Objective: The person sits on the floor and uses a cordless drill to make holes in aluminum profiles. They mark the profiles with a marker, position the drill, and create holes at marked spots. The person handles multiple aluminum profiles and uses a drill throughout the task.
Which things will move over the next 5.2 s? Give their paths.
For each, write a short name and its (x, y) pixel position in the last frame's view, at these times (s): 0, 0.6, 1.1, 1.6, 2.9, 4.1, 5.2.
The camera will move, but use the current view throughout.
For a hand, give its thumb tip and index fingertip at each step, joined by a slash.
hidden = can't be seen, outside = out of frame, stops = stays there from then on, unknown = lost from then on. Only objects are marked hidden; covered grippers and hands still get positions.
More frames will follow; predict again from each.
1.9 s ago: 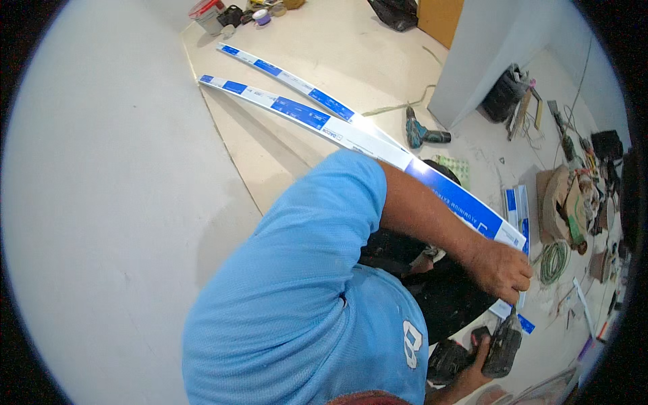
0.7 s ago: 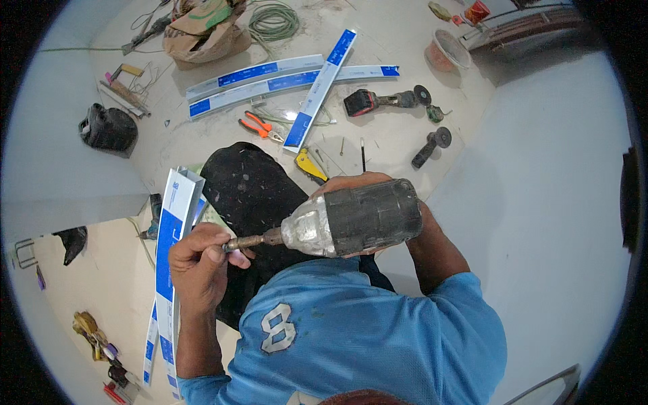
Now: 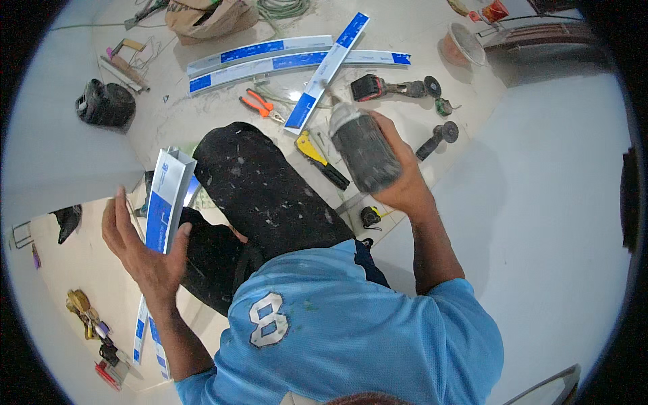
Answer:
long aluminum profile with blue labels: (157, 243) (135, 274) (156, 402) stops
long aluminum profile with blue labels: (140, 329) (140, 329) (141, 248) (137, 248) (126, 349) (60, 341) hidden
left hand: (175, 223)/(119, 191) (159, 200)/(142, 185) (224, 198)/(217, 187) (199, 206)/(189, 195) (192, 174)/(199, 159) (59, 264)/(60, 264) unknown
right hand: (349, 175)/(362, 111) (341, 139)/(357, 119) unknown

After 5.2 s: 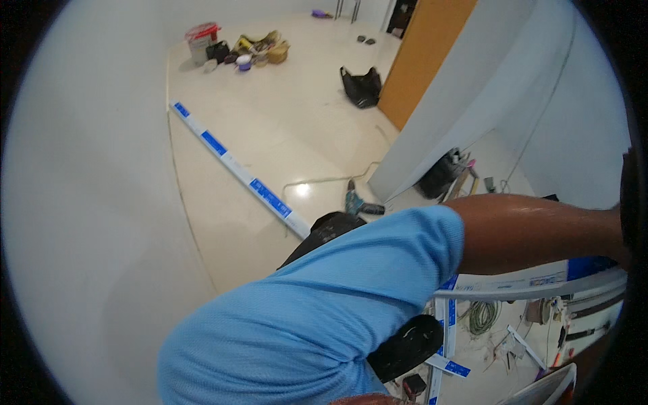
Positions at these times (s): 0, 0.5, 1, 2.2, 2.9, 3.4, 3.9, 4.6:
long aluminum profile with blue labels: (597, 275) (552, 237) (404, 199) (413, 281) (451, 309) (460, 311) stops
right hand: (595, 225)/(615, 213) (571, 325)/(587, 323) unknown

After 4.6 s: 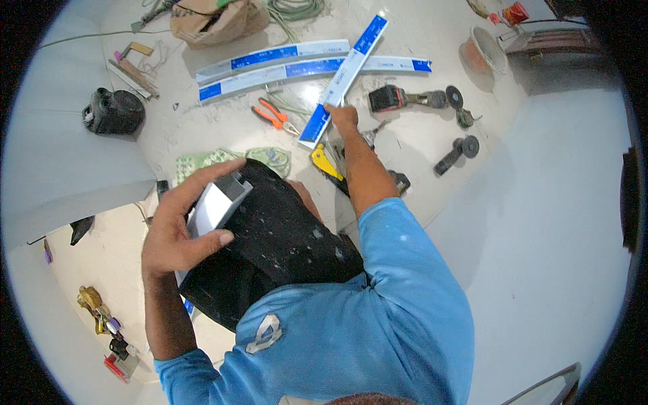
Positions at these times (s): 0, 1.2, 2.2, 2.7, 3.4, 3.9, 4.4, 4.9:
long aluminum profile with blue labels: (202, 223) (184, 266) (187, 260) (185, 261) (184, 265) (186, 260) stops
short aluminum profile with blue labels: (343, 78) (137, 92) (115, 141) (109, 136) (114, 141) (115, 140) stops
black marker with white cap: hidden (179, 31) (267, 228) (269, 226) (264, 237) (267, 226) (262, 222) (264, 228)
left hand: (231, 244)/(236, 162) (168, 134)/(198, 108) (166, 176)/(170, 145) (167, 180)/(168, 148) (171, 176)/(175, 142) stops
right hand: (327, 104)/(341, 111) (154, 74)/(179, 67) (239, 205)/(228, 178) (236, 208)/(228, 173) (237, 212)/(227, 176) (235, 211)/(229, 172) (233, 211)/(223, 173) (237, 212)/(223, 174)

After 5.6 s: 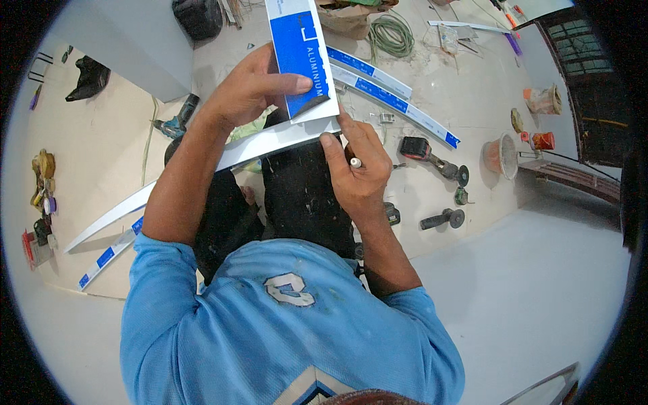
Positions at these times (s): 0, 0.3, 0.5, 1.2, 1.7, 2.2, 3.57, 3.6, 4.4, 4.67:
short aluminum profile with blue labels: (299, 40) (297, 46) (298, 46) (292, 34) (284, 30) (283, 24) (300, 42) stops
black marker with white cap: (354, 162) (361, 159) (357, 158) (361, 149) (351, 154) (352, 152) (411, 177) (408, 179) (373, 152) (372, 154)
left hand: (309, 84)/(308, 56) (308, 83)/(305, 57) (307, 81)/(304, 56) (300, 77)/(300, 55) (292, 76)/(292, 55) (291, 78)/(291, 55) (309, 87)/(306, 57) stops
right hand: (326, 140)/(340, 110) (326, 138)/(342, 108) (326, 138)/(340, 108) (322, 137)/(337, 109) (319, 138)/(334, 110) (318, 139)/(334, 110) (413, 154)/(398, 130) (412, 156)/(393, 134) (345, 135)/(352, 127) (345, 136)/(351, 130)

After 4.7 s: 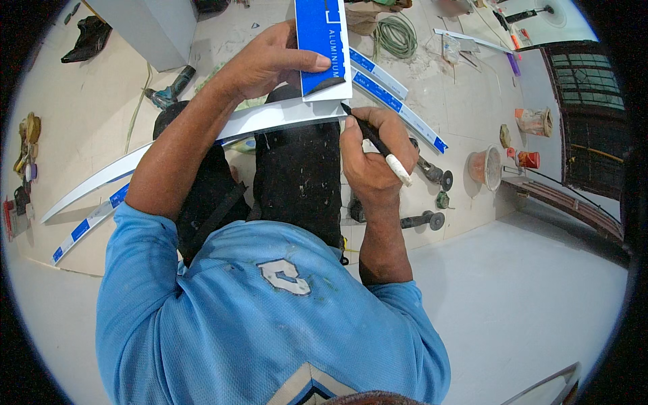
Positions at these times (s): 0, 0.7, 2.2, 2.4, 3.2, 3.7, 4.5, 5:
long aluminum profile with blue labels: (231, 126) (231, 126) (231, 126) (231, 126) (173, 148) (169, 140) (171, 132) (172, 134)
short aluminum profile with blue labels: (322, 25) (325, 25) (327, 25) (323, 17) (324, 41) (309, 66) (298, 63) (298, 63)
black marker with white cap: (377, 143) (363, 142) (443, 151) (388, 39) (337, 105) (341, 115) (353, 151) (349, 153)
left hand: (328, 68)/(324, 40) (327, 68)/(324, 43) (329, 67)/(329, 45) (328, 60)/(329, 40) (277, 140)/(313, 97) (264, 138)/(296, 96) (267, 118)/(288, 84) (265, 118)/(286, 82)
right hand: (352, 122)/(359, 116) (333, 121)/(341, 118) (398, 92)/(391, 88) (344, 21)/(345, 26) (330, 99)/(335, 92) (327, 125)/(329, 121) (330, 121)/(340, 112) (319, 115)/(331, 111)

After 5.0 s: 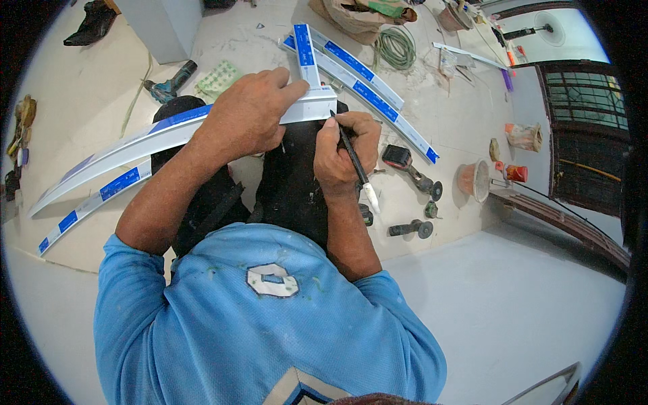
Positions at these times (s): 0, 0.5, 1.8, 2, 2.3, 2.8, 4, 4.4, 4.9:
black cordless drill: (366, 214) (366, 214) (366, 214) (366, 214) (366, 214) (366, 214) (366, 214) (382, 182) (481, 176)
long aluminum profile with blue labels: (177, 129) (176, 130) (171, 133) (171, 133) (171, 133) (171, 132) (237, 101) (150, 137) (168, 125)
black marker with white cap: (355, 160) (354, 159) (334, 165) (333, 162) (331, 161) (331, 161) (382, 199) (380, 214) hidden
left hand: (273, 120)/(297, 87) (273, 120)/(297, 88) (275, 122)/(302, 88) (277, 121)/(300, 90) (274, 123)/(302, 88) (275, 125)/(302, 86) (246, 118)/(294, 82) (269, 118)/(307, 85) (274, 111)/(305, 74)
right hand: (329, 122)/(341, 119) (330, 119)/(340, 119) (310, 127)/(321, 125) (312, 125)/(322, 123) (312, 122)/(322, 121) (312, 122)/(323, 120) (370, 204)/(372, 207) (341, 185)/(362, 182) (381, 181)/(391, 177)

